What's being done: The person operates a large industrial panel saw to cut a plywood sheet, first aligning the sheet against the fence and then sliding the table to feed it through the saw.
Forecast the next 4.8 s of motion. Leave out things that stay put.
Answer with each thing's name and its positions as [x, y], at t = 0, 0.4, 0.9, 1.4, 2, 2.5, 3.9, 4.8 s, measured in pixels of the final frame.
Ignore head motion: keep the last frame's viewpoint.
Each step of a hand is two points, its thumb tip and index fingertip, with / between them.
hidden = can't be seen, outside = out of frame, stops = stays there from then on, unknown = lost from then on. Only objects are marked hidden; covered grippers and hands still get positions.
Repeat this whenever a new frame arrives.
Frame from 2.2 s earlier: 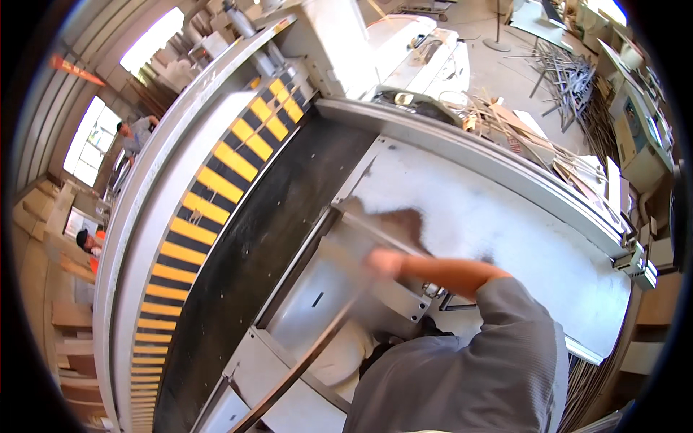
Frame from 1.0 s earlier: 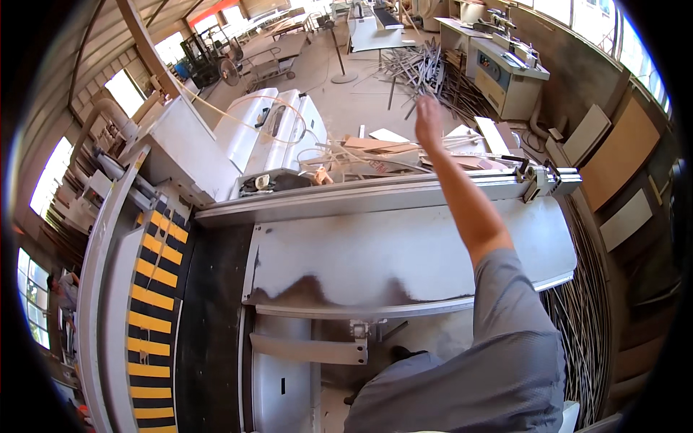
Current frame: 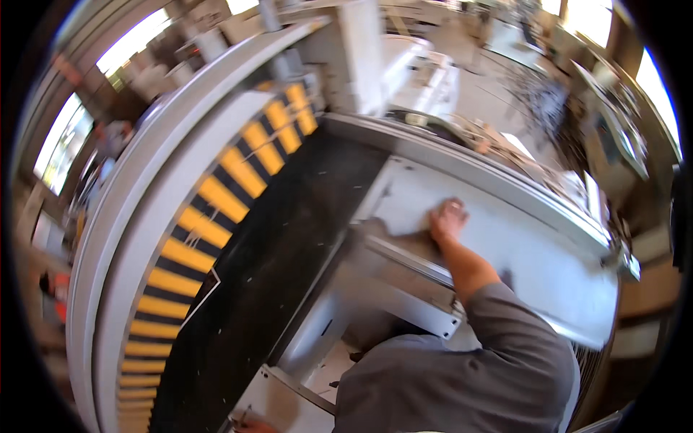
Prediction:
black plywood sheet with gold TRX print: [201, 290] [201, 290] [201, 290] hidden hidden hidden [217, 370] [242, 394]
left hand: [245, 418]/[233, 423] [244, 422]/[235, 430] [245, 422]/[236, 428] [245, 422]/[236, 428] [244, 421]/[234, 428] [220, 361]/[205, 358] outside outside
right hand: [436, 211]/[452, 200] [442, 211]/[458, 199] [443, 210]/[458, 198] [445, 210]/[459, 198] [445, 209]/[460, 198] [445, 210]/[460, 198] [449, 205]/[466, 193] [297, 327]/[300, 327]

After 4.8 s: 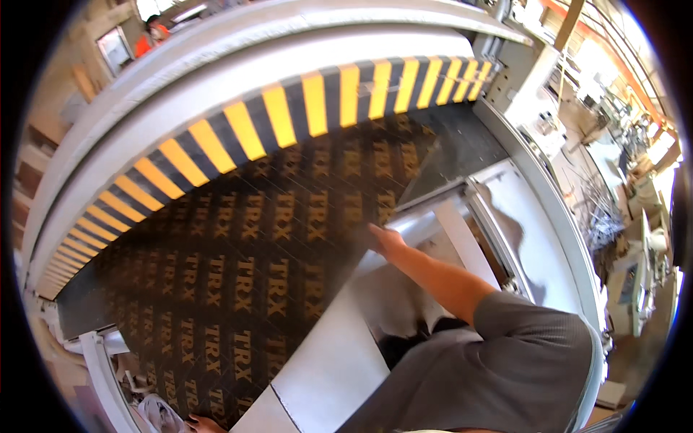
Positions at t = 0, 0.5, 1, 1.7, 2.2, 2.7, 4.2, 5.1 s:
black plywood sheet with gold TRX print: [254, 260] [293, 274] [423, 298] [467, 298] [462, 272] [451, 200] [439, 115] hidden
left hand: [188, 406]/[183, 414] [212, 413]/[199, 421] [318, 408]/[291, 407] [319, 402]/[293, 400] [310, 387]/[283, 384] [304, 315]/[278, 306] [360, 149]/[348, 133] [349, 142]/[337, 139]
right hand: [376, 225]/[374, 228] [412, 289]/[408, 292] [462, 332]/[456, 333] [493, 297]/[502, 279] [490, 288]/[500, 269] [478, 238]/[490, 221] [483, 183]/[495, 175] unknown

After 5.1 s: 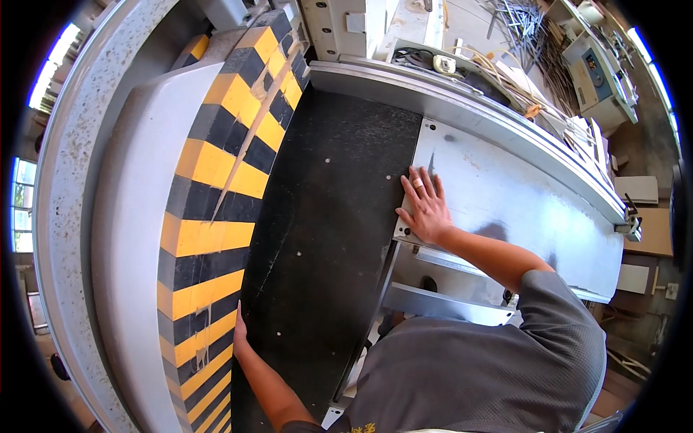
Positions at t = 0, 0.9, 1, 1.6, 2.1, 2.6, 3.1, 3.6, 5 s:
long thin white measuring stick: hidden [61, 347] [61, 347] [52, 330] [34, 270] [32, 245] [34, 233] [30, 265] hidden
left hand: [240, 299]/[231, 297] [209, 409]/[174, 389] outside/[137, 422] unknown

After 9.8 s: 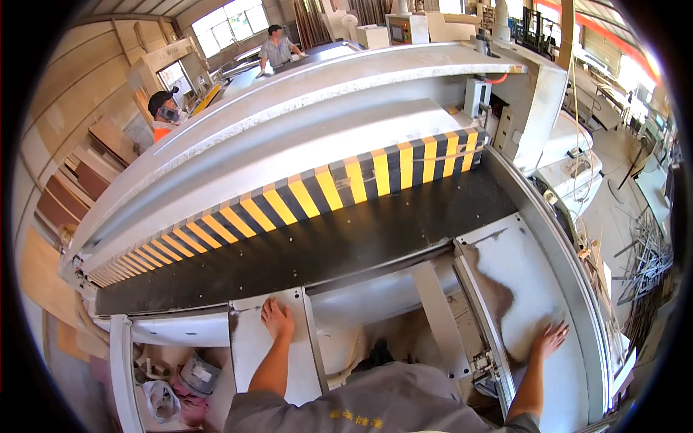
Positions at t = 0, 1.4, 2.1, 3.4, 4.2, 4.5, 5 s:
long thin black plywood offcut strip: hidden hidden [317, 214] [317, 214] [387, 272] [391, 315] outside
left hand: [286, 307]/[275, 298] [351, 249]/[351, 238] [354, 246]/[354, 235] [265, 223]/[255, 214] [351, 302]/[353, 287] [351, 336]/[357, 321] [418, 415]/[438, 418]
right hand: [551, 323]/[565, 318] [518, 351]/[535, 349] [518, 349]/[535, 348] [516, 349]/[532, 347] [513, 348]/[529, 347] [519, 335]/[540, 327] outside

